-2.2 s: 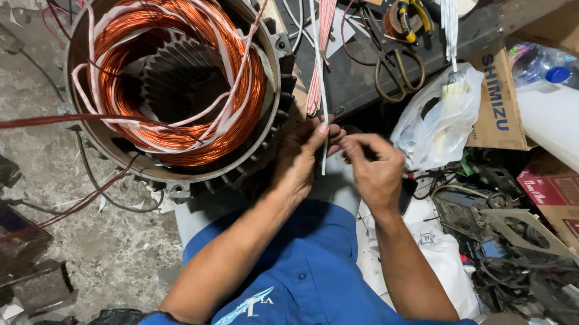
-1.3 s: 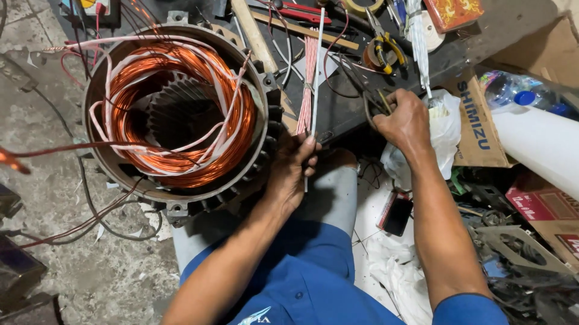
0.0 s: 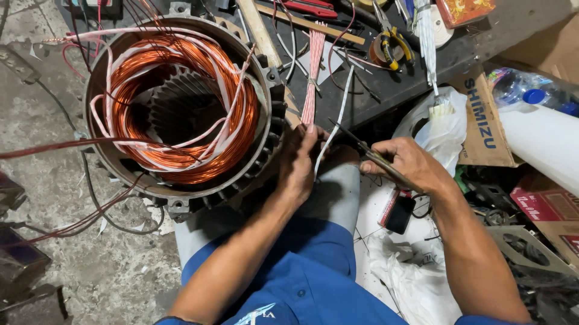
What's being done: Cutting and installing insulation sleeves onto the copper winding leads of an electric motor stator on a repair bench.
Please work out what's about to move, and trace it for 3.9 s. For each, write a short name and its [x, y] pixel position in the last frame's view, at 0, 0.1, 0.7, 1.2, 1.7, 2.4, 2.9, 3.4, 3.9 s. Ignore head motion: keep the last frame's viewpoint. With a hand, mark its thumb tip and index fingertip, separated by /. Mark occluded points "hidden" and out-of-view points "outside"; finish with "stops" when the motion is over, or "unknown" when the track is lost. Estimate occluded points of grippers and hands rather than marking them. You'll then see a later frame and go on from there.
large metal scissors: [373, 157] [375, 157] [376, 167] [397, 142] [382, 140] [358, 155] [350, 141] [348, 136] [349, 133]
long white insulation sleeve: [337, 125] [334, 130] [329, 140] [366, 154] [344, 139] [349, 94] [349, 92] [335, 92] [330, 90]
short white insulation sleeve: hidden hidden hidden [328, 140] [329, 134] [323, 110] stops
left hand: [313, 122]/[326, 132] [327, 126]/[323, 115] [339, 141]/[345, 129] [340, 113]/[352, 114] [321, 106]/[333, 110] [298, 93]/[309, 91] [297, 91]/[313, 88] [297, 90]/[308, 88] [296, 91]/[308, 89]
right hand: [357, 166]/[384, 174] [357, 171]/[383, 178] [365, 186]/[385, 192] [363, 154]/[359, 148] [350, 148]/[353, 141] [351, 148]/[339, 170] [338, 131]/[338, 162] [340, 126]/[339, 159] [343, 122]/[338, 156]

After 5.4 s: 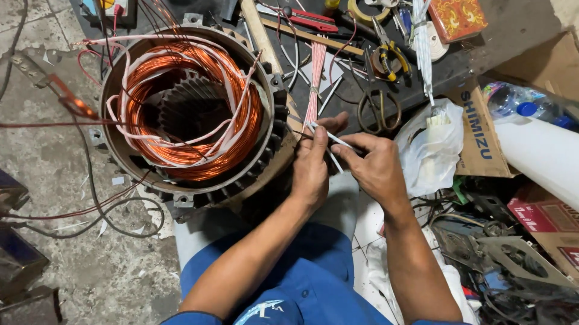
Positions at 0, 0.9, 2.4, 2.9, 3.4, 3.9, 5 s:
long white insulation sleeve: [335, 138] [288, 196] [295, 251] [285, 250] [288, 239] [297, 211] [301, 217]
copper winding lead wire: [303, 135] [285, 194] [260, 249] [253, 248] [256, 238] [255, 226] [247, 229]
left hand: [322, 126]/[336, 122] [298, 200]/[308, 205] [243, 257]/[248, 251] [248, 254]/[242, 250] [244, 248]/[250, 237] [238, 238]/[235, 233] [234, 231]/[237, 228]
right hand: [333, 147]/[334, 139] [287, 197]/[286, 190] [293, 243]/[269, 237] [268, 248]/[260, 236] [269, 238]/[267, 226] [269, 220]/[265, 217] [287, 232]/[282, 191]

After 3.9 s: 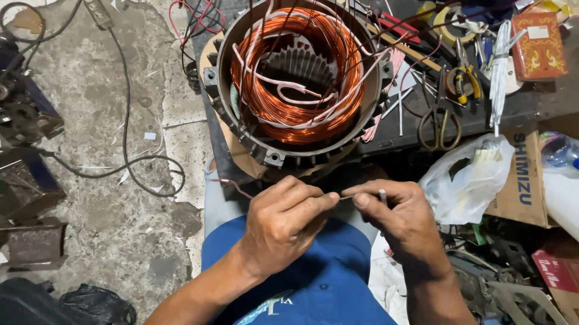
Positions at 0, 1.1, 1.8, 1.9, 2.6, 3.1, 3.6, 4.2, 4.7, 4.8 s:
long white insulation sleeve: [383, 195] [389, 201] [365, 194] [363, 194] [359, 198] [359, 198] [358, 198] [353, 201] stops
left hand: [335, 203]/[335, 197] [330, 196]/[334, 194] [326, 193]/[332, 190] [328, 194]/[333, 191] [328, 195]/[333, 192] [330, 196]/[334, 192] [326, 196]/[333, 193] [331, 198]/[336, 196] stops
right hand: [354, 197]/[343, 194] [386, 209]/[363, 175] [365, 202]/[367, 181] [362, 203]/[366, 183] [359, 201]/[361, 193] [355, 202]/[359, 192] [354, 201]/[359, 191] [348, 210]/[357, 197] stops

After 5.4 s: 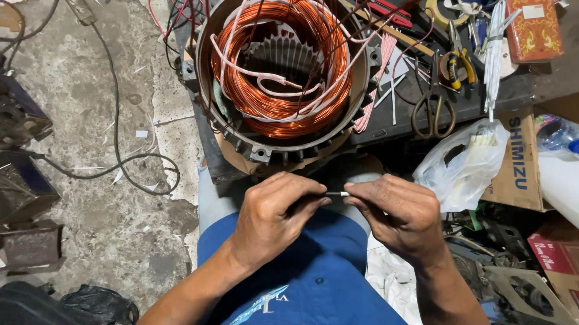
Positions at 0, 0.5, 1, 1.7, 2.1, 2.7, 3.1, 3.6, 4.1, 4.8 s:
long white insulation sleeve: [346, 194] [337, 194] [328, 193] [335, 186] [339, 184] [338, 181] [359, 167] [386, 150] [414, 133] [331, 148]
copper winding lead wire: [332, 193] [325, 195] [321, 195] [328, 188] [327, 185] [325, 182] [322, 178] [317, 180] [351, 178] [343, 172]
left hand: [325, 193]/[327, 191] [320, 200]/[317, 195] [324, 199]/[320, 193] [325, 188]/[331, 183] [316, 179]/[321, 182] [314, 177]/[318, 179] [311, 173]/[314, 177] [313, 176]/[316, 178] [351, 191]/[347, 185] [339, 144]/[345, 127]
right hand: [345, 192]/[338, 191] [335, 204]/[334, 189] [333, 199]/[329, 186] [346, 183]/[336, 184] [352, 181]/[341, 184] [347, 179]/[337, 179] [340, 174]/[330, 176] [335, 178]/[320, 182] [373, 158]/[358, 151] [338, 179]/[335, 169]

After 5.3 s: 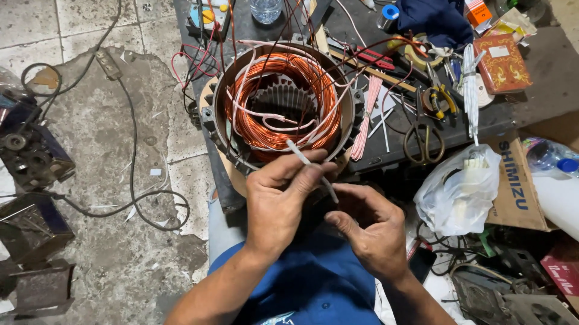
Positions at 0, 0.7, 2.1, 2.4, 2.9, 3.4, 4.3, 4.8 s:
long white insulation sleeve: [312, 170] [253, 163] [251, 167] [258, 168] [262, 170] [292, 181] hidden hidden
copper winding lead wire: [330, 198] [317, 207] [309, 206] [314, 206] [316, 208] [331, 217] [273, 139] [275, 137]
left hand: [319, 167]/[324, 154] [264, 150]/[274, 181] [269, 150]/[271, 185] [276, 151]/[278, 186] [282, 154]/[283, 187] [303, 177]/[318, 209] [300, 149]/[292, 147] [302, 146]/[293, 147]
right hand: [327, 215]/[332, 189] [322, 215]/[323, 207] [309, 214]/[307, 203] [315, 211]/[318, 201] [315, 213]/[318, 202] [330, 216]/[322, 216] [394, 116]/[394, 113] [393, 124]/[397, 125]

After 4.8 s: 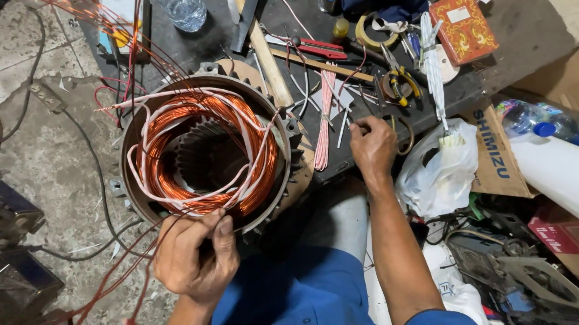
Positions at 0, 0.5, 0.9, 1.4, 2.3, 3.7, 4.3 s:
short white insulation sleeve: [350, 125] [350, 127] [361, 111] [382, 88] [436, 172] [358, 107] [440, 61]
copper winding lead wire: [190, 215] [191, 216] [191, 217] [193, 218] [193, 215] [192, 217] [177, 221]
right hand: [353, 125]/[357, 125] [350, 134]/[357, 127] [369, 113]/[367, 114] [367, 98]/[369, 95] [414, 180]/[416, 180] [361, 112]/[361, 103] [424, 56]/[413, 61]

